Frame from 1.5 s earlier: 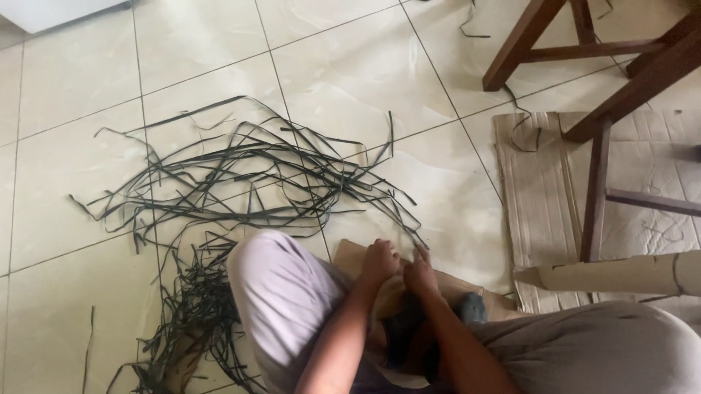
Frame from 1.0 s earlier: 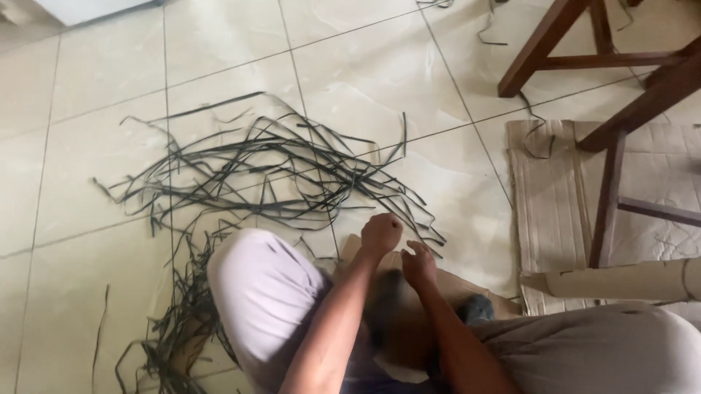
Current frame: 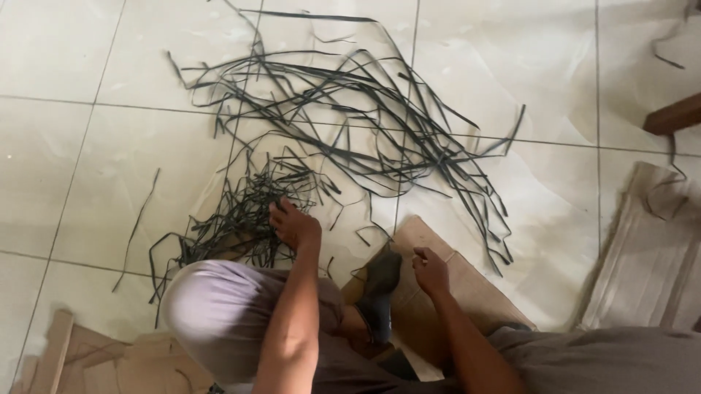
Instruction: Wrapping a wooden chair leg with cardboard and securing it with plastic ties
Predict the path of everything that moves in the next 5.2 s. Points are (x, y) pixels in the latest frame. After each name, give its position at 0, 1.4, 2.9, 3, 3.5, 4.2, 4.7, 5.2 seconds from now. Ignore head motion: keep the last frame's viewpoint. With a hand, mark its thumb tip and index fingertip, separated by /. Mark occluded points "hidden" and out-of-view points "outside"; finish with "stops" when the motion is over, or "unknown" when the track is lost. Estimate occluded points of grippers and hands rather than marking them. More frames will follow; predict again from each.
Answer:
small bunch of short black plastic ties: (274, 204) (404, 190) (529, 262) (541, 267) (560, 274) (540, 268) stops
black plastic tie: hidden hidden hidden hidden (551, 287) (566, 310) (663, 377) (614, 336)
left hand: (307, 215)/(281, 202) (413, 179)/(411, 186) (513, 271)/(506, 271) (527, 274)/(517, 277) (551, 273)/(542, 273) (521, 250)/(509, 254) (504, 236)/(505, 240) (629, 339)/(624, 325)
right hand: (415, 258)/(415, 250) (433, 254)/(432, 248) (541, 319)/(538, 313) (549, 319)/(547, 313) (545, 302)/(545, 293) (599, 352)/(591, 343) (640, 376)/(625, 372) (599, 342)/(603, 337)

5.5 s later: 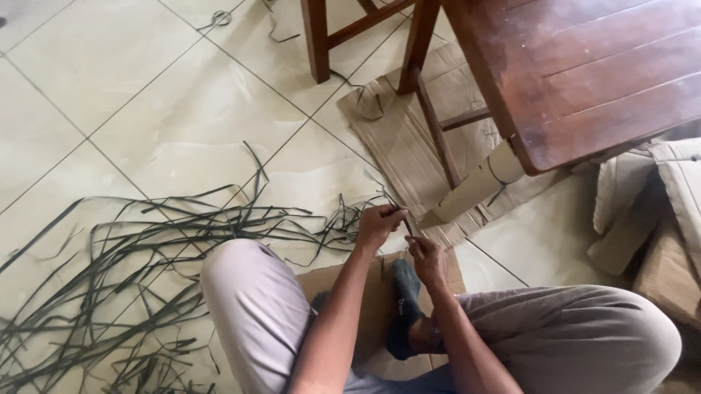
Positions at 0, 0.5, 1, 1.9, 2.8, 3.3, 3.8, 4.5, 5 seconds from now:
black plastic tie: (407, 227) (419, 221) (430, 218) (462, 224) (498, 201) (496, 199) (495, 198) (481, 226) (473, 226)
left hand: (404, 212)/(402, 212) (411, 192)/(408, 192) (421, 184)/(418, 182) (467, 224)/(464, 226) (464, 197)/(486, 172) (464, 185)/(469, 185) (473, 187)/(478, 185) (456, 214)/(454, 216) (475, 223)/(468, 223)
right hand: (410, 242)/(409, 240) (428, 249)/(428, 247) (440, 256)/(441, 254) (464, 241)/(473, 217) (502, 193)/(498, 199) (503, 198)/(498, 201) (506, 192)/(507, 189) (502, 229)/(498, 230) (464, 240)/(462, 240)

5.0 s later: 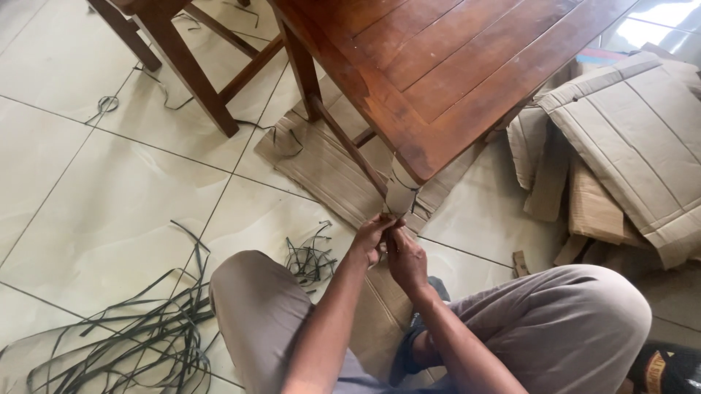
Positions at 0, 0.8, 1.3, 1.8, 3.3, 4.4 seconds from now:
left hand: (396, 216)/(392, 217) (392, 222)/(392, 220) (391, 224)/(389, 221) (393, 222)/(392, 223) (392, 224)/(390, 227) (371, 202)/(389, 212)
right hand: (389, 237)/(388, 238) (395, 217)/(396, 215) (395, 228)/(397, 229) (402, 246)/(403, 247) (395, 224)/(393, 220) (398, 217)/(395, 220)

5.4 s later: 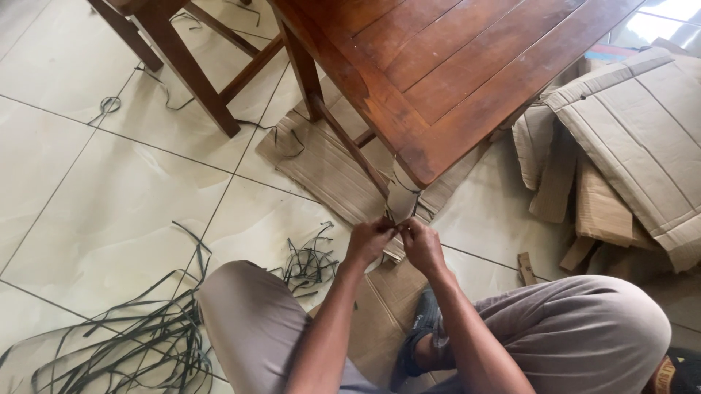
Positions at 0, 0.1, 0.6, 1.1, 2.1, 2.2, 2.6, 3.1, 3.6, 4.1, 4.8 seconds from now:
left hand: (398, 231)/(394, 231) (399, 229)/(390, 228) (374, 213)/(373, 215) (377, 209)/(377, 210) (395, 226)/(397, 228) stops

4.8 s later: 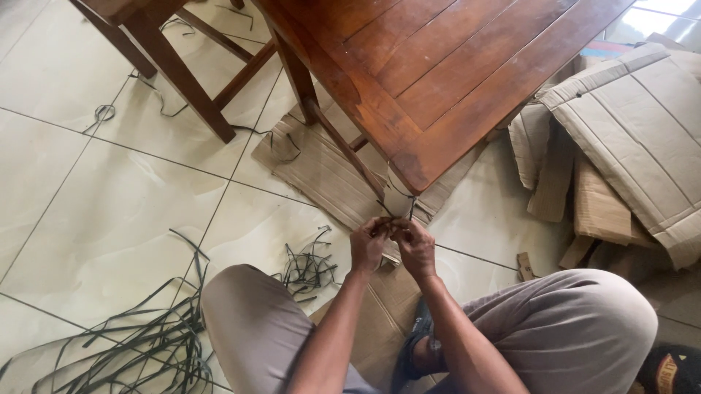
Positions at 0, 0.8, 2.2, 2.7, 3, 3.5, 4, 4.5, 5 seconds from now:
black plastic tie: hidden hidden hidden hidden hidden hidden (315, 275) (326, 275) (343, 264)
left hand: (391, 228)/(394, 223) (393, 231)/(391, 226) (385, 214)/(387, 214) (386, 212)/(385, 213) (368, 213)/(366, 213) (305, 254)/(304, 255) (309, 277)/(311, 280) (305, 252)/(309, 258) (336, 256)/(339, 264)
right hand: (396, 229)/(395, 224) (395, 231)/(395, 227) (405, 243)/(400, 235) (404, 249)/(399, 242) (397, 258)/(392, 255) (359, 293)/(354, 284) (346, 290)/(338, 280) (345, 296)/(343, 294) (345, 268)/(349, 245)

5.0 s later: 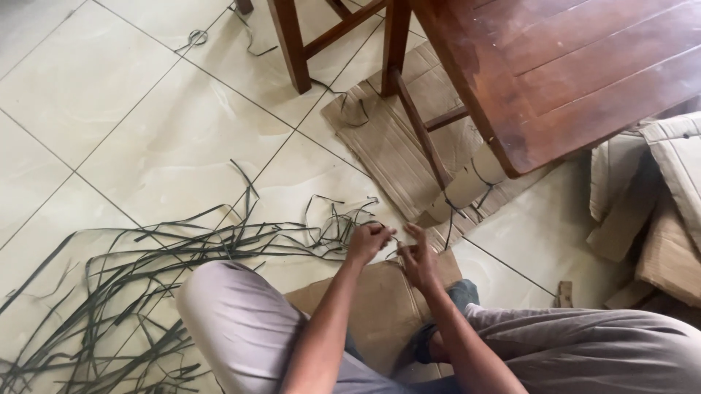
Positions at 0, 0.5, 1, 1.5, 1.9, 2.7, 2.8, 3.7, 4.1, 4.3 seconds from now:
black plastic tie: (395, 240) (402, 235) (520, 230) (466, 240) (457, 249) (455, 232) (455, 229) (439, 249) (441, 253) (443, 242)
left hand: (390, 231)/(390, 239) (383, 220)/(384, 227) (416, 222)/(412, 213) (434, 226)/(432, 212) (433, 217)/(432, 222) (424, 218)/(421, 220) (424, 222)/(422, 225) (442, 241)/(436, 241) stops
right hand: (398, 244)/(407, 224) (419, 243)/(416, 245) (531, 249)/(529, 246) (470, 211)/(470, 211) (458, 239)/(460, 246) (467, 224)/(469, 225) (468, 231)/(470, 228) (437, 261)/(433, 257) (469, 256)/(469, 247) (453, 240)/(460, 229)

